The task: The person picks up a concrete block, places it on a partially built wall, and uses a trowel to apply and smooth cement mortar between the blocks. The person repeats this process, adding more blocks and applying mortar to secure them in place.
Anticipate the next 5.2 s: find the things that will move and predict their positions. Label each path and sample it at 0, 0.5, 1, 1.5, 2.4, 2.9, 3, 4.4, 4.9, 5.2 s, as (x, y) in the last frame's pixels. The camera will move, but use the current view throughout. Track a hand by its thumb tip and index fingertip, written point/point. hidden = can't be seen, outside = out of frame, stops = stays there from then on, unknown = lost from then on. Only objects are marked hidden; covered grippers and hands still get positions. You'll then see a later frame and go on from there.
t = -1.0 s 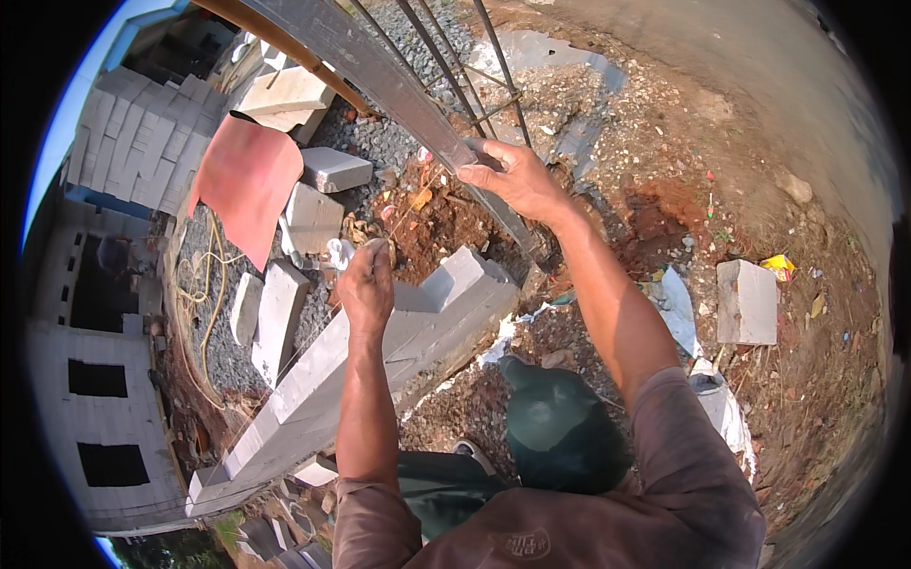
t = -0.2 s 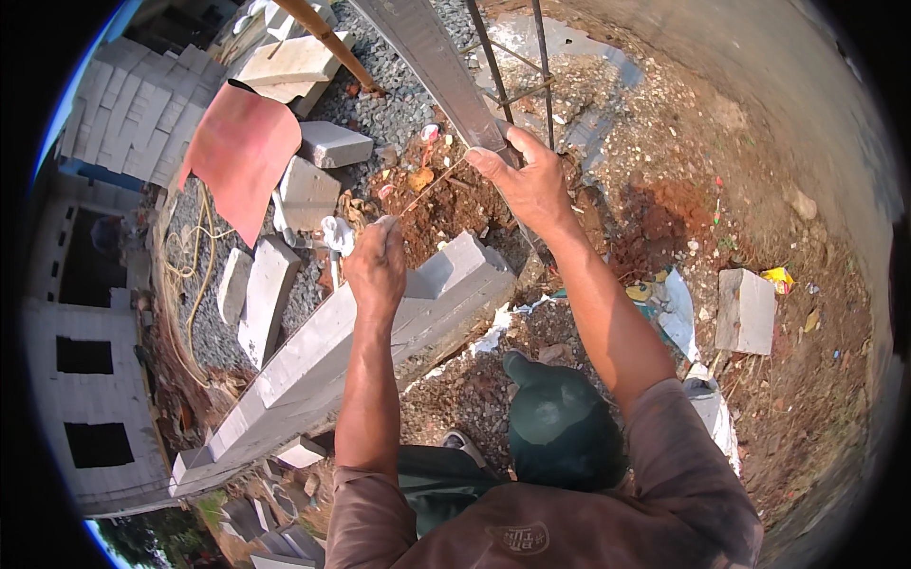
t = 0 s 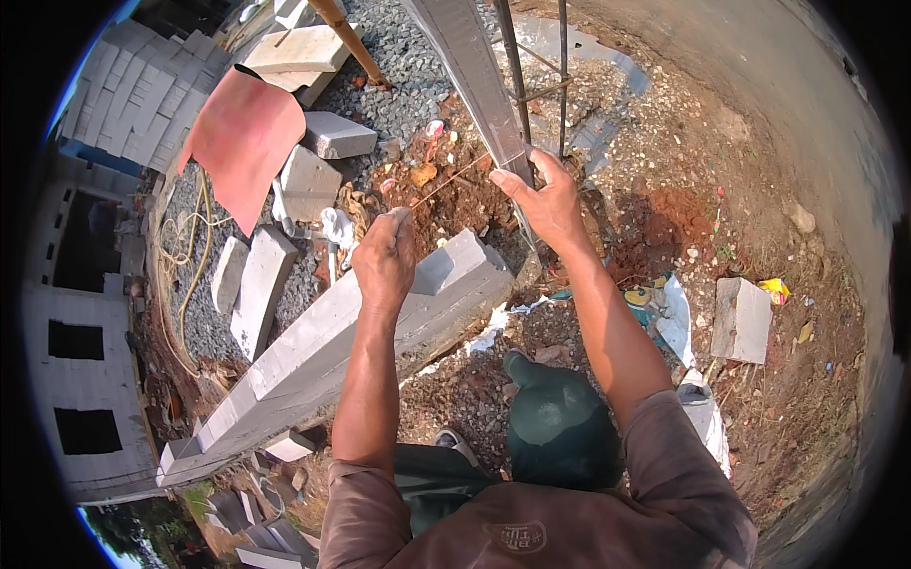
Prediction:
thin orange guide string: (438, 188) (427, 192) (390, 225) (395, 215) (392, 225) (395, 215) (394, 214) (386, 212) stops
left hand: (407, 223)/(406, 212) (405, 226)/(402, 214) (361, 267)/(337, 261) (345, 265)/(340, 253) (348, 276)/(348, 254) (335, 269)/(350, 254) (335, 268)/(350, 254) (324, 268)/(340, 255) stops
right hand: (495, 174)/(519, 150) (490, 164)/(501, 149) (537, 154)/(560, 131) (548, 151)/(563, 131) (557, 119)/(574, 102) (564, 115)/(580, 94) (564, 115)/(580, 93) (561, 115)/(566, 89) (562, 117)/(574, 93) (558, 120)/(578, 92)

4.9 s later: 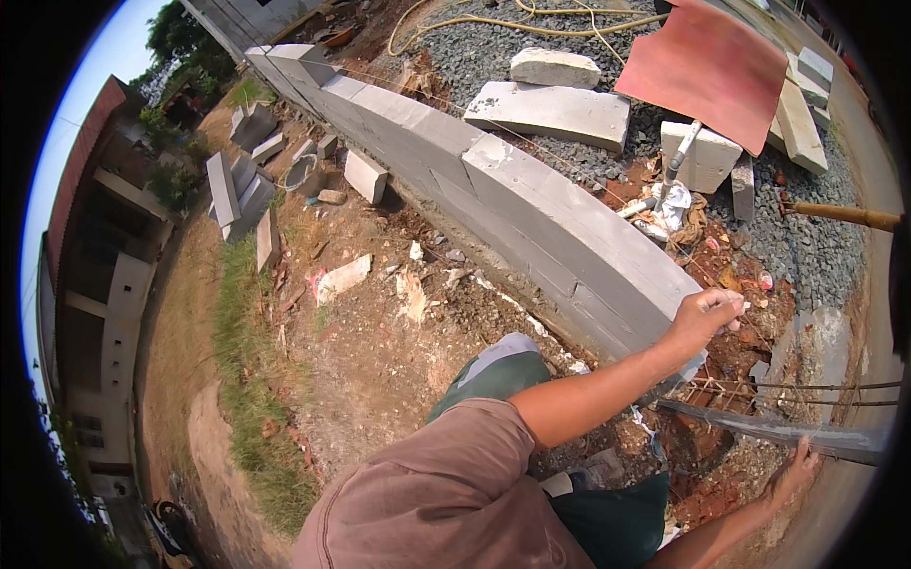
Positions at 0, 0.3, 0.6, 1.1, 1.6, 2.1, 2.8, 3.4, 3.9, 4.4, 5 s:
thin orange guide string: (752, 316) (750, 313) (748, 309) (748, 309) (747, 307) (750, 311) (749, 304) (743, 318) (753, 329) (740, 305) (732, 298)
left hand: (738, 303)/(740, 302) (736, 298)/(738, 297) (735, 298)/(734, 292) (734, 295)/(735, 296) (733, 296)/(733, 294) (734, 298)/(738, 302) (735, 292)/(730, 283) (727, 292)/(730, 294) (720, 282)/(722, 284) (716, 269)/(712, 264) (720, 282)/(710, 266)
right hand: (809, 440)/(818, 436) (807, 438)/(819, 439) (807, 442)/(814, 436) (811, 438)/(821, 432) (809, 441)/(821, 436) (812, 442)/(823, 434) (813, 442)/(824, 434) (807, 439)/(818, 430) (802, 438)/(814, 431) (804, 430)/(813, 424) (778, 457)/(785, 452)

